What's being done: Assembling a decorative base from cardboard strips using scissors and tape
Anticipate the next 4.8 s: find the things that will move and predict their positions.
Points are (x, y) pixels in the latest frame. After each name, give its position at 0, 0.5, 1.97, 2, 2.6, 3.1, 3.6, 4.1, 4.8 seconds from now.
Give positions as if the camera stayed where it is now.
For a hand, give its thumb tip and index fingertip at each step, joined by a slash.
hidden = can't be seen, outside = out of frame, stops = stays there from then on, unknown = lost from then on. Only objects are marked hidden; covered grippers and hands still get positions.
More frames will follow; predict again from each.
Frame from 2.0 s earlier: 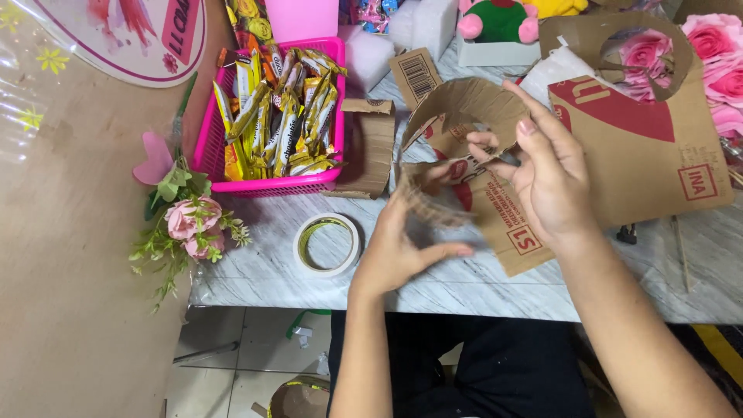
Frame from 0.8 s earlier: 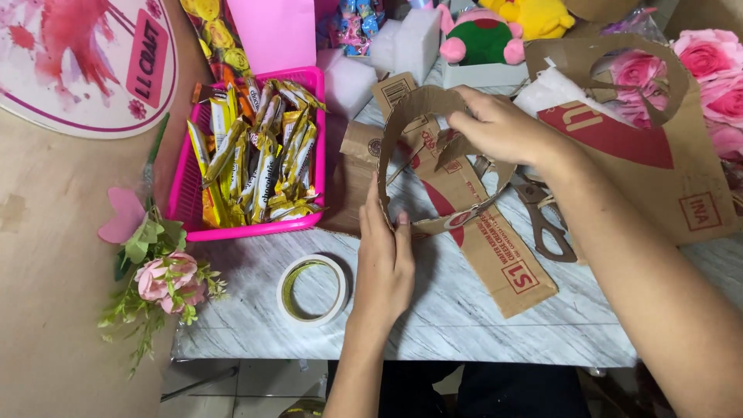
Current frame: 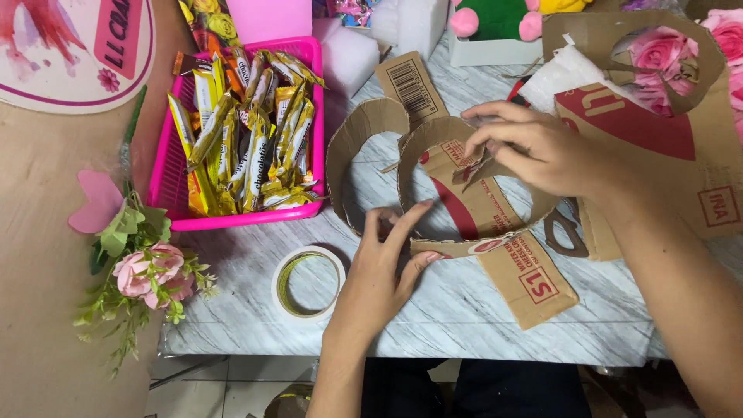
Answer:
curved cardboard strip printed Isi/Content: (412, 145) (415, 145) (410, 160) (411, 160) (402, 157) (404, 157) (404, 157) (404, 157) (407, 166)
curved cardboard strip with white label and BOX print: (344, 142) (344, 142) (344, 142) (344, 142) (344, 142) (336, 127) (464, 176) (539, 257) (539, 253)
cardboard strip printed Boni and 6 x 12: (520, 225) (535, 227) (531, 233) (532, 234) (576, 69) (476, 64) (483, 75) stops
left hand: (435, 250)/(430, 201) (438, 256)/(419, 240) (436, 267)/(412, 252) (436, 268)/(411, 250) (425, 268)/(409, 239) (356, 227)/(355, 224) (423, 272)/(415, 283) (435, 289)/(401, 250) (432, 286)/(439, 272)
right hand: (490, 146)/(466, 156) (493, 181)/(485, 186) (490, 179)/(470, 161) (492, 180)/(469, 153) (607, 95)/(593, 86) (494, 141)/(495, 114) (485, 160)/(489, 81) (546, 239)/(553, 145) (510, 208)/(504, 170)

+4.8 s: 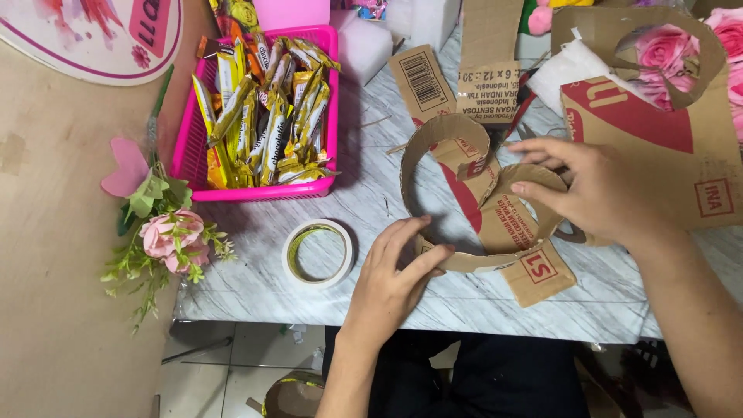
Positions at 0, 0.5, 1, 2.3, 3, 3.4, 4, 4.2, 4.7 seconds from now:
curved cardboard strip printed Isi/Content: (420, 142) (416, 145) (418, 142) (431, 201) (429, 143) (427, 140) (441, 196) (443, 203) (439, 232)
curved cardboard strip with white label and BOX print: (540, 226) (530, 220) (527, 167) (521, 212) (539, 225) (544, 224) (549, 221) (551, 218) (523, 138)
left hand: (438, 261)/(445, 245) (438, 255)/(430, 217) (435, 245)/(425, 217) (450, 198)/(464, 145) (474, 190)/(462, 184) (486, 182)/(477, 158) (494, 180)/(490, 172) (493, 187)/(486, 176) (488, 171)/(473, 165)
right hand: (515, 190)/(510, 155) (499, 160)/(505, 135) (448, 254)/(455, 236) (484, 153)/(482, 121) (484, 178)/(481, 148) (486, 175)/(484, 154) (487, 180)/(474, 146) (483, 183)/(474, 147) (495, 196)/(496, 182)

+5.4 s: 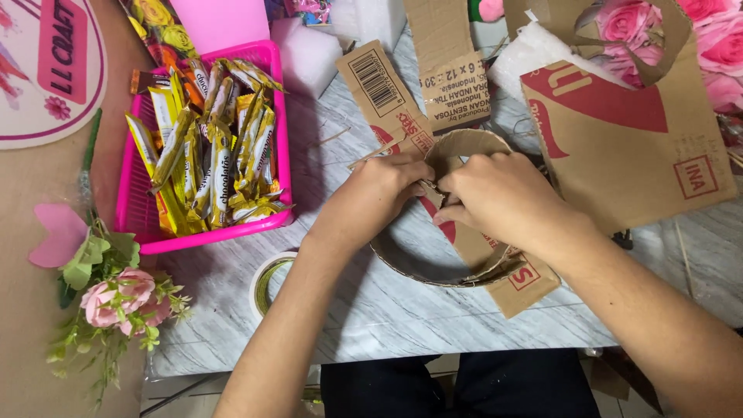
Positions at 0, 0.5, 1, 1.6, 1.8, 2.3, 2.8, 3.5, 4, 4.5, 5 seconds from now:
curved cardboard strip printed Isi/Content: (395, 255) (400, 269) (428, 293) (415, 286) (416, 283) (404, 276) (423, 245) (413, 238) (418, 228) (421, 240) (414, 236)
curved cardboard strip with white label and BOX print: (478, 142) (458, 129) (522, 133) (506, 153) (511, 156) (499, 148) (523, 111) (511, 96) (530, 92) (534, 100) (550, 94)
left hand: (423, 194)/(429, 185) (419, 193)/(421, 185) (431, 206)/(438, 198) (413, 216)/(431, 202) (398, 219)/(430, 203) (400, 211)/(432, 198) (389, 187)/(410, 182) (374, 179)/(387, 181) (388, 176)/(395, 176) (393, 176)/(410, 172) (425, 196)/(422, 159)
right hand: (443, 215)/(451, 200) (466, 213)/(451, 181) (449, 221)/(465, 215) (443, 222)/(460, 216) (447, 225)/(456, 219) (451, 224)/(448, 206) (542, 181)/(541, 112) (551, 171)/(573, 113) (591, 112)/(519, 114) (593, 124)/(595, 104) (625, 116)/(630, 94)

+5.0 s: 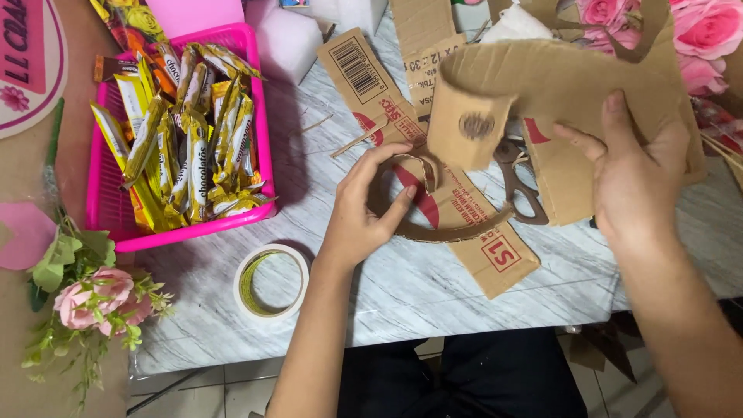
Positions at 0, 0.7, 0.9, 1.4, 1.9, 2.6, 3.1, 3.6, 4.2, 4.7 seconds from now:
curved cardboard strip printed Isi/Content: (401, 225) (377, 252) (368, 251) (372, 253) (409, 271) (391, 273) (364, 272) (350, 269) (328, 310) (326, 317)
curved cardboard strip with white label and BOX print: (534, 79) (446, 130) (440, 129) (436, 120) (467, 117) (399, 158) (392, 161) (388, 164) (408, 130) (396, 128)
left hand: (412, 184)/(408, 147) (383, 217)/(402, 177) (383, 189)/(382, 192) (379, 205)/(380, 202) (406, 201)/(399, 165) (384, 230)/(382, 209) (379, 231)/(377, 218) (382, 231)/(373, 204) (336, 227)/(345, 205) (325, 235)/(330, 221)
right hand: (607, 101)/(611, 79) (495, 174)/(496, 128) (465, 193)/(474, 144) (459, 211)/(460, 209) (418, 203)/(418, 188) (431, 232)/(438, 231) (402, 247)/(422, 236) (390, 242)/(409, 230) (439, 249)/(442, 227) (467, 281)/(491, 237)

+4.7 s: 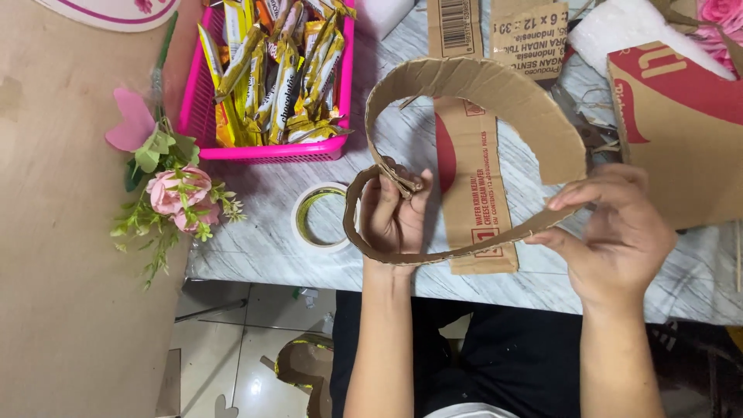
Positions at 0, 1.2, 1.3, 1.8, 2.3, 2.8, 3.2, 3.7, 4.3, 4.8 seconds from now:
curved cardboard strip printed Isi/Content: (377, 251) (337, 227) (337, 226) (339, 218) (332, 216) (442, 161) (424, 168) (452, 176) (459, 158) (455, 159)
curved cardboard strip with white label and BOX print: (482, 81) (430, 84) (424, 85) (431, 88) (421, 91) (529, 79) (565, 108) (570, 145) (557, 129) (557, 129)
left hand: (387, 178)/(395, 166) (382, 176)/(385, 162) (378, 175)/(380, 160) (376, 171)/(380, 157) (375, 176)/(370, 153) (493, 211)/(496, 179) (442, 169)/(458, 128) (430, 178)/(463, 134) (495, 160)/(488, 124) (467, 163)/(490, 129)
right hand: (529, 238)/(563, 199) (486, 222)/(524, 138) (491, 203)/(498, 147) (490, 183)/(475, 146) (433, 237)/(481, 153) (523, 130)/(560, 88) (529, 182)/(560, 106) (589, 178)/(610, 134) (601, 177)/(583, 134) (570, 188)/(595, 152)

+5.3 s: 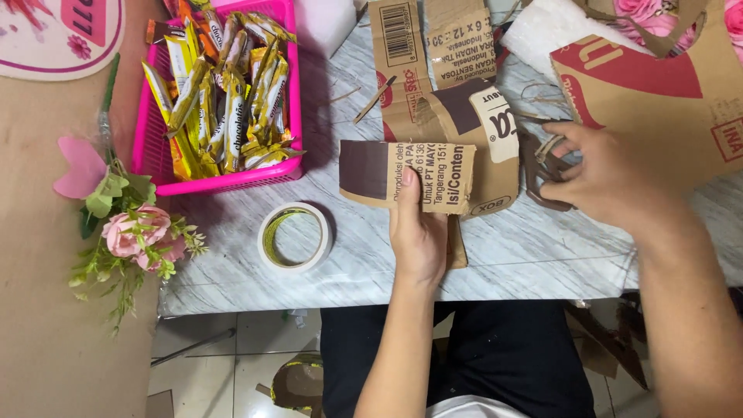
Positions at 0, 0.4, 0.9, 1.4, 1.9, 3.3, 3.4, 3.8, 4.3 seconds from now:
curved cardboard strip printed Isi/Content: (403, 176) (404, 170) (368, 128) (354, 145) (353, 148) (365, 153) (371, 155) stops
brown-handled scissors: (539, 157) (570, 145) (508, 126) (435, 200) (435, 198) (444, 192) (449, 193) stops
left hand: (407, 176)/(410, 143) (433, 176)/(415, 140) (387, 143)/(375, 117) (374, 156)/(363, 136) (384, 157)/(362, 131) (404, 148)/(383, 134) (410, 148)/(392, 137) (419, 153)/(400, 142) (418, 156)/(401, 149)
right hand: (541, 192)/(542, 124) (553, 176)/(590, 111) (522, 172)/(478, 129) (442, 243)/(431, 191) (435, 245)/(429, 195) (432, 238)/(439, 185) (430, 236)/(437, 192) (428, 232)/(435, 198) (425, 230)/(433, 198)

